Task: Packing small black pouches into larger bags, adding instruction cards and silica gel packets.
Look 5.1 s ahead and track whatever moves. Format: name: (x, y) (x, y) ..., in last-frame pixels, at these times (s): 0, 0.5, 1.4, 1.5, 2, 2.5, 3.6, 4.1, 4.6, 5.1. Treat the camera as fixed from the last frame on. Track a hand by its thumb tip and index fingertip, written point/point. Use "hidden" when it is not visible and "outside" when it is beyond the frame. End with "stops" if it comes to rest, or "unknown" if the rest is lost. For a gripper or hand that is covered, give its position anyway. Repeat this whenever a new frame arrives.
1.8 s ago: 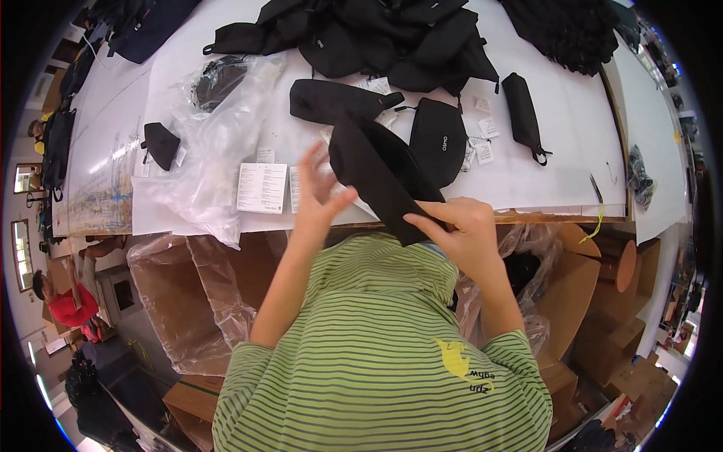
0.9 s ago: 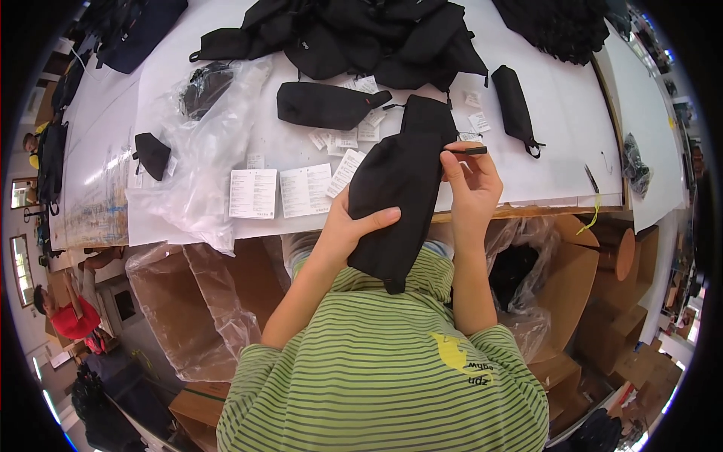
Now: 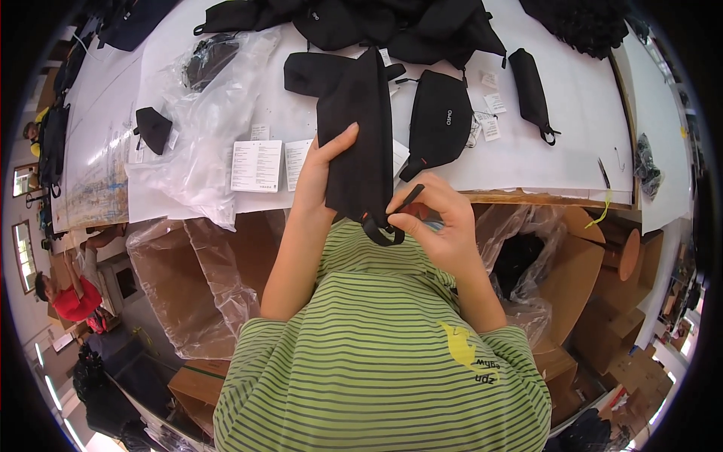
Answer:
black zippered pouch: (358, 138) (351, 127) (378, 144) (382, 140) (554, 87) (546, 87) stops
black and white hang tag card: (297, 164) (297, 164) (297, 164) (297, 164) (297, 164) (313, 155) (362, 136) (396, 154) (383, 161) (402, 157)
thin black tag string: hidden hidden hidden hidden hidden hidden (501, 122) (489, 148) (418, 168) (421, 167)
left hand: (353, 128)/(358, 117) (336, 121)/(350, 114) (350, 153)/(337, 142) (345, 142)/(332, 134) (359, 159)/(330, 128) (352, 159)/(334, 140) (363, 148)/(342, 133) (403, 168)/(387, 143) (398, 172)/(394, 163) (391, 174)/(402, 161)
right hand: (392, 218)/(397, 208) (426, 180)/(446, 159) (437, 158)/(440, 144) (436, 146)/(438, 133) (566, 112)/(568, 111) (478, 137)/(485, 133) (508, 134)/(516, 128) (486, 134)/(489, 137) (417, 170)/(423, 164) (421, 170)/(426, 165)

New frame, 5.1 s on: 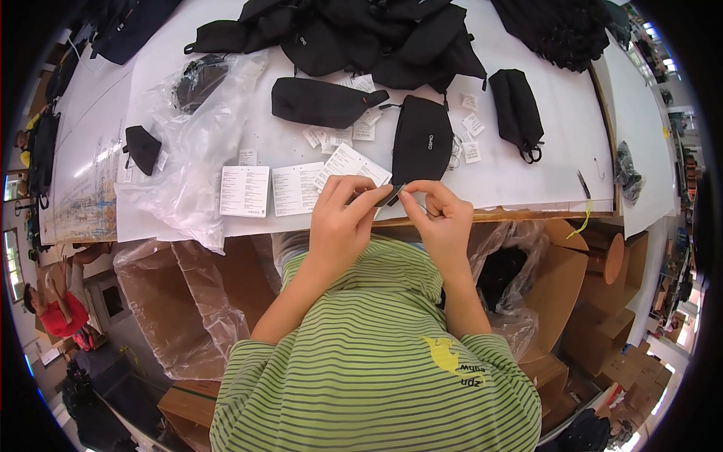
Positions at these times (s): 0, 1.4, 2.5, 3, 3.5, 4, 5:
black zippered pouch: (421, 139) (429, 157) (426, 158) (414, 162) (414, 164) (412, 171) (421, 175)
thin black tag string: (403, 192) (421, 214) (420, 222) (416, 242) (413, 235) (417, 235) hidden
left hand: (375, 200)/(386, 187) (408, 210)/(411, 200) (415, 229)/(418, 178) (411, 243)/(421, 200) (414, 239)/(415, 197) (413, 236)/(415, 205) (419, 256)/(432, 240)
right hand: (403, 195)/(409, 191) (422, 216)/(426, 212) (433, 219)/(429, 207) (426, 238)/(417, 223) (423, 234)/(421, 224) (427, 223)/(421, 218) (436, 200)/(442, 195)

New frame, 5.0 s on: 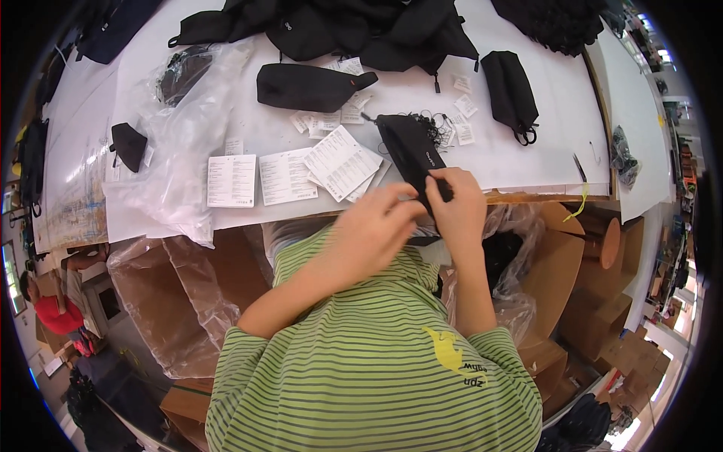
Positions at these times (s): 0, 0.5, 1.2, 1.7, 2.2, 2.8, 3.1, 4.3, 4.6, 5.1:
black zippered pouch: (413, 158) (414, 209) (389, 208) (366, 216) (347, 240) (359, 245) (382, 275) (378, 270) (377, 271) (377, 257)
black and white hang tag card: hidden hidden (396, 240) (396, 238) (418, 218) (521, 181) (473, 168) (471, 165) (462, 160) (456, 164)
thin black tag string: hidden hidden hidden hidden hidden (473, 205) (456, 225) (448, 217) (442, 214) (454, 210)
left hand: (414, 241)/(427, 224) (386, 223)/(408, 207) (362, 217)/(359, 204) (344, 229)/(332, 222) (330, 249)/(321, 245) (341, 248)/(335, 235) (367, 282)/(362, 267) (368, 278)/(359, 268) (367, 280)/(358, 270) (369, 269)/(361, 253)
right hand: (430, 182)/(436, 178) (444, 214)/(447, 205) (408, 256)/(421, 204) (412, 239)/(403, 208) (433, 263)/(436, 209) (516, 184)/(509, 177) (479, 173)/(467, 177) (473, 163)/(461, 172) (472, 161)/(451, 168) (464, 172)/(455, 173)

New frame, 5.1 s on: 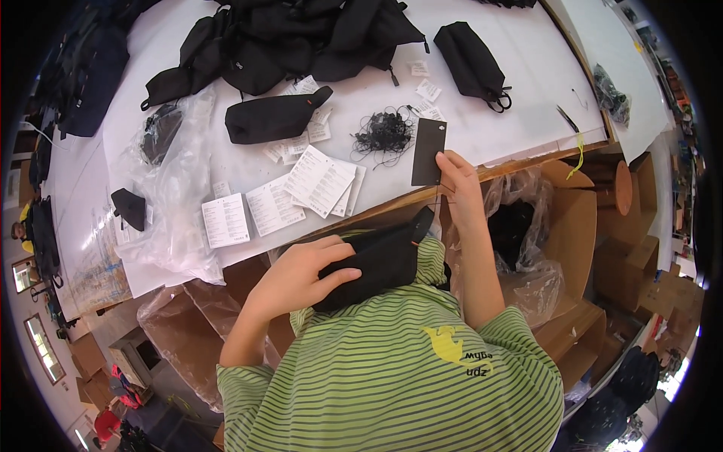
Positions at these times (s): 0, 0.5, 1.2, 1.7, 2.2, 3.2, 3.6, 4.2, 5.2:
black zippered pouch: (366, 264) (390, 273) (387, 216) (353, 165) (373, 194) (311, 168) (309, 170) (340, 188) (344, 166)
left hand: (359, 277)/(350, 263) (383, 266)/(380, 253) (334, 115)/(328, 108) (345, 176)/(332, 151) (377, 200)/(373, 177) (311, 156)/(322, 143) (308, 155)/(320, 145) (343, 189)/(342, 162) (305, 188)/(305, 164)
right hand: (437, 159)/(429, 162) (404, 271)/(414, 264) (418, 238)/(429, 226) (394, 199)/(402, 189) (415, 160)/(400, 145) (362, 250)/(364, 238) (358, 230)/(354, 220) (372, 170)/(377, 159) (385, 192)/(391, 166)

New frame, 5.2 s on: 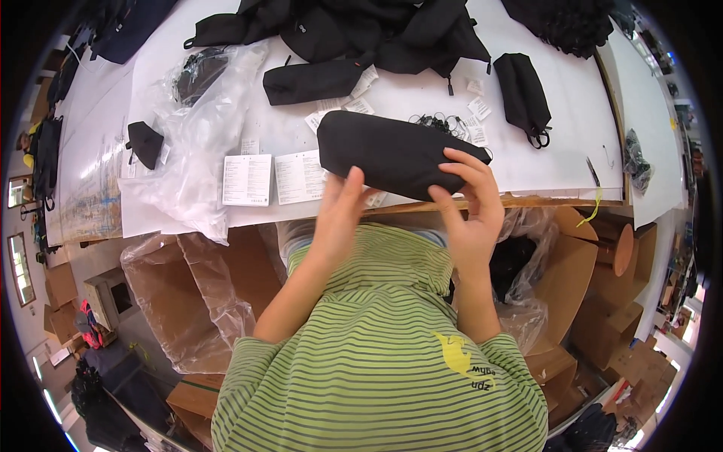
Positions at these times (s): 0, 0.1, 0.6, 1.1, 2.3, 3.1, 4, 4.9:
black zippered pouch: (395, 155) (399, 159) (473, 108) (543, 98) (547, 93) stops
black and white hang tag card: (299, 176) (299, 176) (299, 176) (315, 171) (299, 176) (354, 158) (391, 178) (407, 182)
thin black tag string: hidden hidden hidden hidden (480, 107) (389, 148) (399, 146) hidden
left hand: (351, 165)/(353, 142) (344, 166)/(318, 133) (312, 176)/(304, 153) (304, 194)/(296, 160) (299, 153)/(298, 147) (351, 144)/(356, 127) (396, 182)/(388, 148) (378, 180)/(383, 160)
right hand: (430, 191)/(443, 168) (441, 188)/(453, 167) (521, 140)/(526, 135) (553, 110)/(564, 114) (485, 98)/(487, 96) (388, 155)/(383, 141) (397, 151)/(397, 141) (392, 168)/(399, 143)

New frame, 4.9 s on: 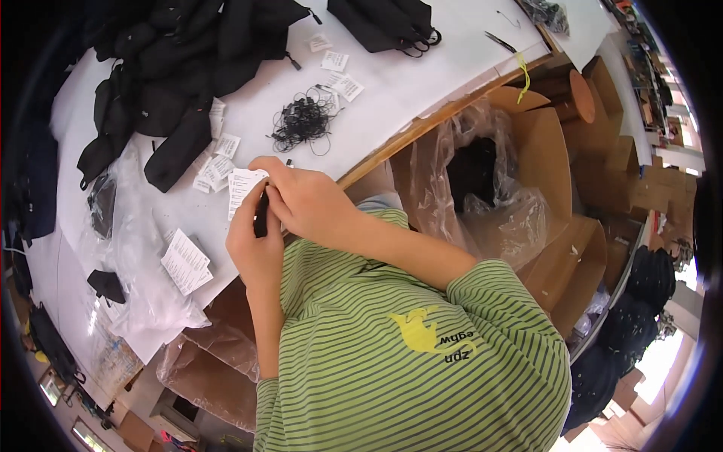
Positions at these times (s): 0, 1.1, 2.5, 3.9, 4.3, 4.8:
black zippered pouch: (179, 151) (173, 161) (177, 248) (177, 248) (177, 248) (212, 181)
black and white hang tag card: (261, 215) (267, 165) (256, 220) (248, 242) (250, 205) (255, 156)
thin black tag string: hidden (300, 166) (255, 215) (253, 254) (250, 235) (269, 147)
left hand: (272, 204)/(263, 185) (206, 103)/(198, 101) (217, 265)/(215, 262) (256, 256)/(252, 253) (236, 240)/(238, 232) (201, 198)/(194, 184)
right hand: (271, 189)/(259, 164) (293, 135)/(290, 147) (266, 200)/(262, 188) (256, 247)/(245, 224) (252, 230)/(244, 207) (270, 140)/(266, 115)

